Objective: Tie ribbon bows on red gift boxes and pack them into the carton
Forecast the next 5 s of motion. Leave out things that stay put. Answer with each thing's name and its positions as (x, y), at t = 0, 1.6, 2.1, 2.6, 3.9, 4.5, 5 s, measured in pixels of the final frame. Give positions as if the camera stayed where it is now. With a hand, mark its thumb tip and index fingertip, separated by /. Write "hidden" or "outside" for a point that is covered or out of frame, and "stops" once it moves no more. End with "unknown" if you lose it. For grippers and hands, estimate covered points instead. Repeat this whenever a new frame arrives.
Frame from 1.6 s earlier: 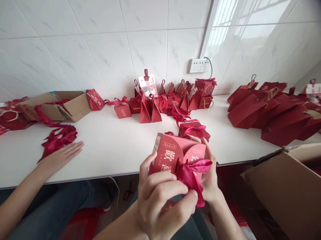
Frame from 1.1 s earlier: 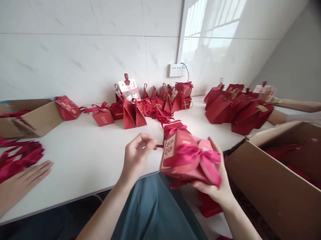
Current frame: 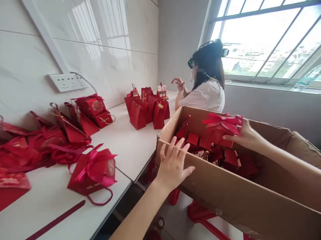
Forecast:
red gift box with cord handles: (93, 173) (93, 173) (93, 173) (93, 173) outside outside outside
red satin ribbon: (94, 164) (94, 164) (94, 164) (94, 164) (0, 219) (5, 214) (4, 226)
flat dark red strip: (56, 221) (56, 221) (56, 221) (56, 221) (79, 235) hidden hidden
left hand: (192, 166)/(189, 148) (188, 159)/(185, 151) (191, 168)/(187, 151) outside/(161, 239) outside outside outside

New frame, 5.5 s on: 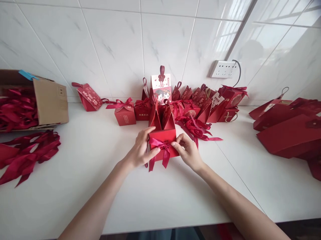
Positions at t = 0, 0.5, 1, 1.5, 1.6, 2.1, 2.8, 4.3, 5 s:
red gift box with cord handles: (164, 145) (163, 141) (162, 145) (160, 151) (160, 150) (161, 149) (160, 150) (155, 151) (155, 150)
red satin ribbon: (163, 146) (162, 132) (162, 132) (155, 120) (160, 115) (162, 137) (165, 144) stops
left hand: (159, 149)/(155, 129) (156, 141)/(149, 146) (128, 127)/(127, 131) (134, 81)/(149, 75) (144, 88)/(157, 83) (155, 131)/(160, 134) (157, 140)/(155, 140) (154, 139)/(152, 138) (156, 138)/(152, 137)
right hand: (172, 142)/(178, 147) (166, 151)/(171, 147) (202, 119)/(199, 125) (186, 79)/(186, 84) (183, 80)/(185, 85) (171, 131)/(170, 137) (166, 137)/(165, 140) (164, 137)/(163, 136) (166, 138)/(166, 137)

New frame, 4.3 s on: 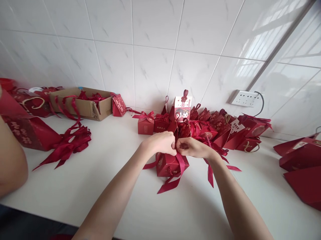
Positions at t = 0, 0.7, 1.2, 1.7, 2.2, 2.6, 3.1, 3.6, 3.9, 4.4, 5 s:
red gift box with cord handles: (171, 164) (172, 164) (178, 165) (174, 166) (172, 165) (167, 161) (169, 164) (174, 158) (177, 154) (180, 155) (182, 163)
red satin ribbon: (178, 159) (178, 160) (180, 160) (177, 158) (177, 155) (171, 153) (175, 156) (179, 145) (181, 147) (185, 145) (192, 142)
left hand: (173, 153)/(171, 151) (175, 152)/(171, 151) (175, 151)/(173, 152) (174, 150)/(172, 149) (172, 151)/(170, 149) (170, 145)/(169, 146) (171, 147)/(169, 147) (173, 136)/(176, 136) (175, 134)/(181, 134) (181, 137)/(182, 137) (190, 130)/(186, 130)
right hand: (182, 153)/(181, 152) (184, 154)/(184, 153) (185, 154)/(184, 153) (184, 153)/(184, 152) (183, 151)/(182, 151) (184, 150)/(184, 150) (183, 152)/(184, 151) (185, 143)/(187, 143) (186, 141)/(191, 141) (191, 138)/(196, 140) (197, 132)/(189, 132)

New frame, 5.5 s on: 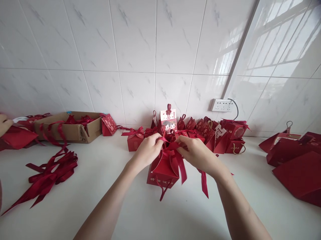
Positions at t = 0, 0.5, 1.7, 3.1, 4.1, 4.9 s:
red gift box with cord handles: (164, 171) (165, 180) (168, 183) (169, 179) (166, 181) (164, 189)
red satin ribbon: (173, 152) (171, 148) (165, 157) (164, 160) (158, 148) (173, 137)
left hand: (162, 140)/(163, 147) (155, 134)/(154, 139) (148, 125)/(149, 132) (144, 137)/(148, 134) (148, 126)/(145, 120) (166, 138)/(170, 133)
right hand: (180, 148)/(177, 152) (188, 142)/(185, 150) (184, 130)/(193, 138) (202, 135)/(204, 123) (195, 125)/(197, 117) (187, 133)/(186, 132)

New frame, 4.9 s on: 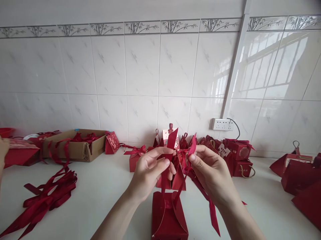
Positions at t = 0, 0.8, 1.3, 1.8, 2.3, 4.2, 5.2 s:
red gift box with cord handles: (169, 216) (170, 222) (168, 221) (168, 221) (169, 222) (170, 234) outside
red satin ribbon: (176, 159) (177, 164) (167, 175) (169, 180) (167, 172) (168, 217) outside
left hand: (170, 160)/(173, 154) (176, 159)/(177, 162) (173, 164)/(173, 165) (168, 169)/(173, 170) (168, 163)/(169, 163) unknown
right hand: (189, 155)/(188, 154) (182, 159)/(183, 166) (173, 172)/(173, 167) (174, 173)/(164, 167) (176, 156)/(176, 155) (183, 210)/(192, 224) outside

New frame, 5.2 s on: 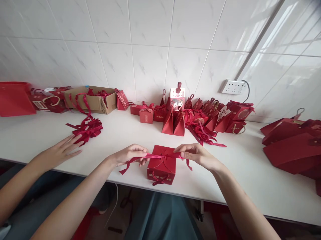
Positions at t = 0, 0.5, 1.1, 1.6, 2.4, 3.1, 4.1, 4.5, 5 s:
red gift box with cord handles: (162, 165) (161, 169) (162, 168) (161, 166) (162, 168) (162, 171) (144, 175) stops
red satin ribbon: (162, 157) (156, 153) (161, 149) (163, 149) (163, 152) (165, 154) (144, 163) (144, 164) (140, 167)
left hand: (149, 155)/(143, 163) (151, 157)/(157, 151) (160, 148)/(159, 154) (165, 143)/(166, 144) (160, 156)/(163, 155) (165, 152)/(165, 161) (137, 158)/(136, 174) (133, 162)/(135, 169) (136, 170)/(135, 175)
right hand: (180, 154)/(179, 159) (164, 150)/(160, 152) (165, 151)/(162, 151) (164, 152)/(170, 148) (165, 151)/(168, 152) (167, 151)/(168, 153) (153, 161)/(151, 167) (156, 162)/(156, 167) (148, 168)/(153, 172)

